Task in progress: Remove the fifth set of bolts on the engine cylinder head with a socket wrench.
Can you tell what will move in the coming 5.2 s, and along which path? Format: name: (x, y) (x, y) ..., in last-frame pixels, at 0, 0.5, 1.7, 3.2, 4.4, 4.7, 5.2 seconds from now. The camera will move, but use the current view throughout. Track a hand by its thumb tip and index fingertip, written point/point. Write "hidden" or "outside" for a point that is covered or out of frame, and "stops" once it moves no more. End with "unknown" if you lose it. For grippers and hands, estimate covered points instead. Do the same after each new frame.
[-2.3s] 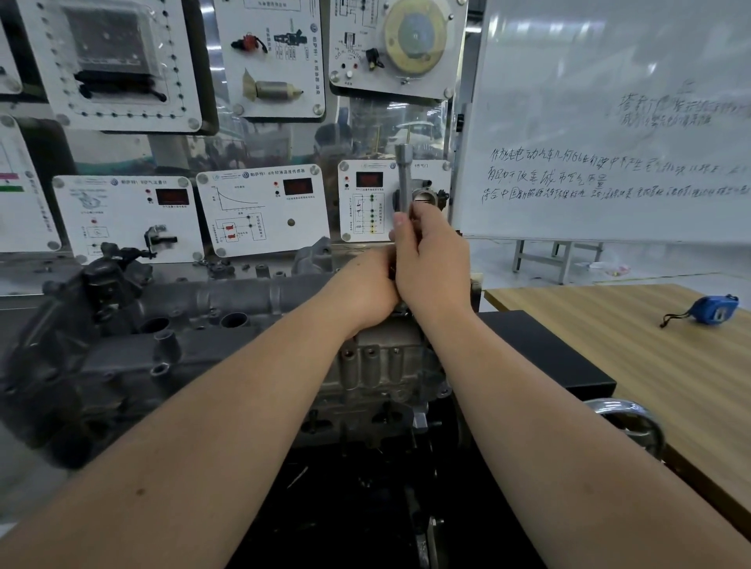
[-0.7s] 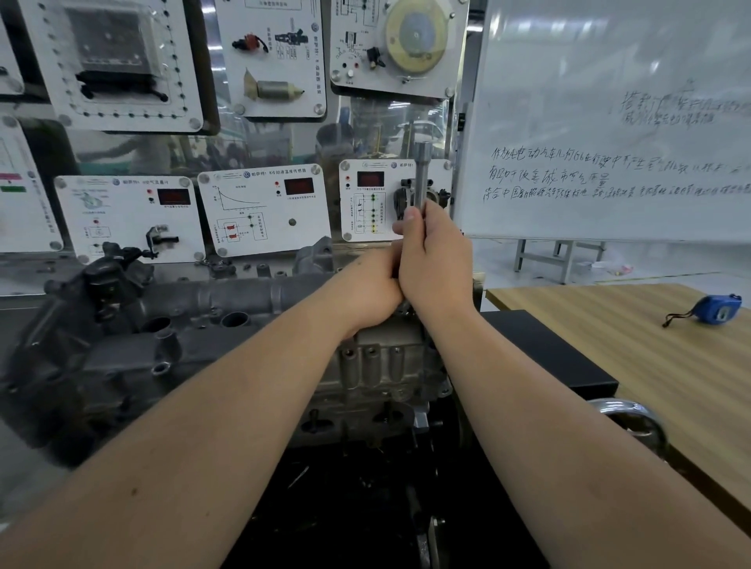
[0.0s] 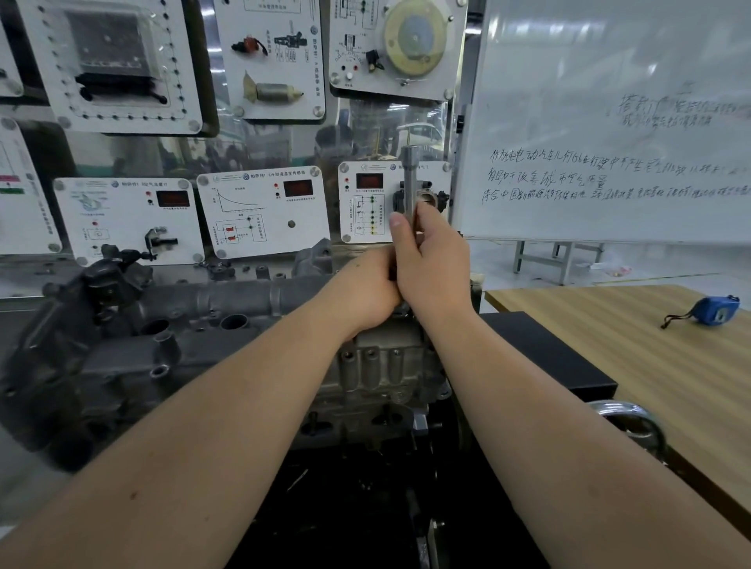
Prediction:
silver socket wrench bar: (410, 221) (406, 222) (416, 222) (433, 199) outside outside (583, 350)
left hand: (397, 282)/(422, 276) (398, 281)/(422, 271) (397, 283)/(427, 263) (403, 292)/(417, 281) outside (737, 412)/(731, 412) (390, 299)/(391, 306)
right hand: (399, 215)/(403, 235) (402, 216)/(397, 234) (410, 212)/(409, 199) (428, 183)/(411, 201) outside outside (554, 305)/(556, 334)

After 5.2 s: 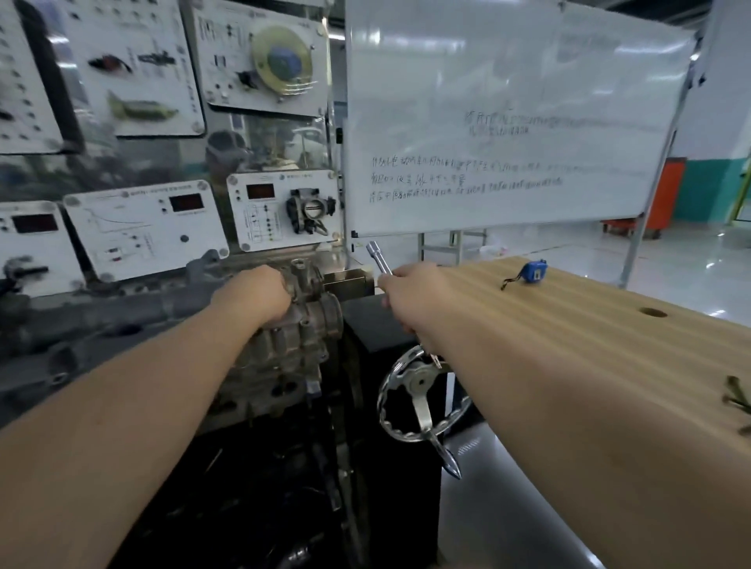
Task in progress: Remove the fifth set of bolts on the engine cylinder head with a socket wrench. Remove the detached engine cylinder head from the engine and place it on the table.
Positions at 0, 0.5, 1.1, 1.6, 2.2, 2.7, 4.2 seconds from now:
silver socket wrench bar: (405, 305) (433, 311) (586, 364) outside outside hidden hidden
bunch of dark metal bolts: (737, 397) (737, 397) (737, 397) (737, 397) (737, 397) hidden (727, 460)
left hand: (274, 292)/(278, 299) (287, 290)/(281, 292) (497, 280)/(495, 280) outside/(745, 469) outside (670, 406)/(645, 401) (742, 466)/(675, 428)
right hand: (385, 278)/(386, 298) (413, 286)/(415, 305) (572, 345)/(562, 353) outside outside (684, 388)/(720, 388) outside

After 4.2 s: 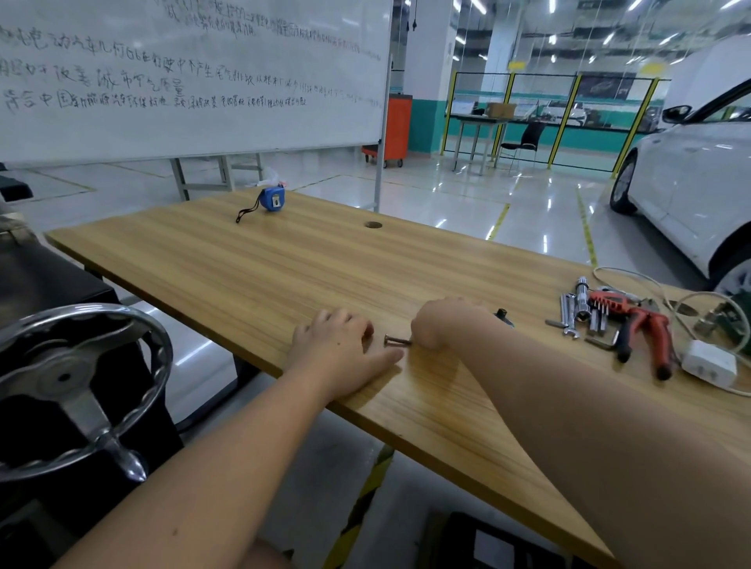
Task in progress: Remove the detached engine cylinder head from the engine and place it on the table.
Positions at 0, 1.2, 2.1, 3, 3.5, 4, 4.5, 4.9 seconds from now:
grey metal engine cylinder head: hidden hidden hidden hidden hidden hidden outside (210, 380)
bunch of dark metal bolts: (405, 340) (458, 313) hidden hidden hidden hidden (451, 331) (451, 331)
left hand: (402, 346)/(370, 327) (357, 313)/(352, 322) outside unknown
right hand: (423, 327)/(435, 322) (416, 329)/(424, 336) outside outside outside outside (230, 242)/(238, 264) (359, 228)/(361, 244)

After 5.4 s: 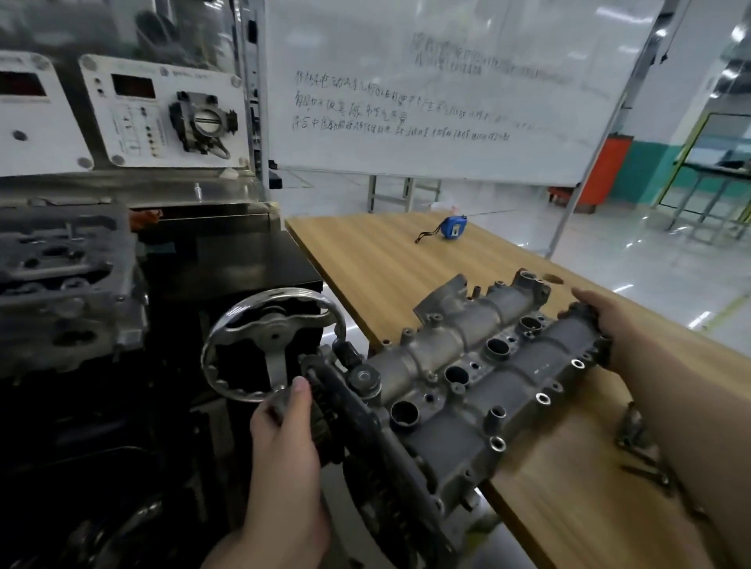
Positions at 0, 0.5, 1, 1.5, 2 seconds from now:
grey metal engine cylinder head: (452, 381) (451, 378) (464, 369) (473, 354) (476, 347)
left hand: (299, 376)/(292, 380) (305, 365)/(300, 369) (346, 338)/(335, 350) (364, 314)/(351, 338) (367, 322)/(349, 343)
right hand: (570, 289)/(564, 306) (561, 297)/(558, 312) (563, 315)/(580, 332) (585, 310)/(599, 326) (584, 316)/(597, 330)

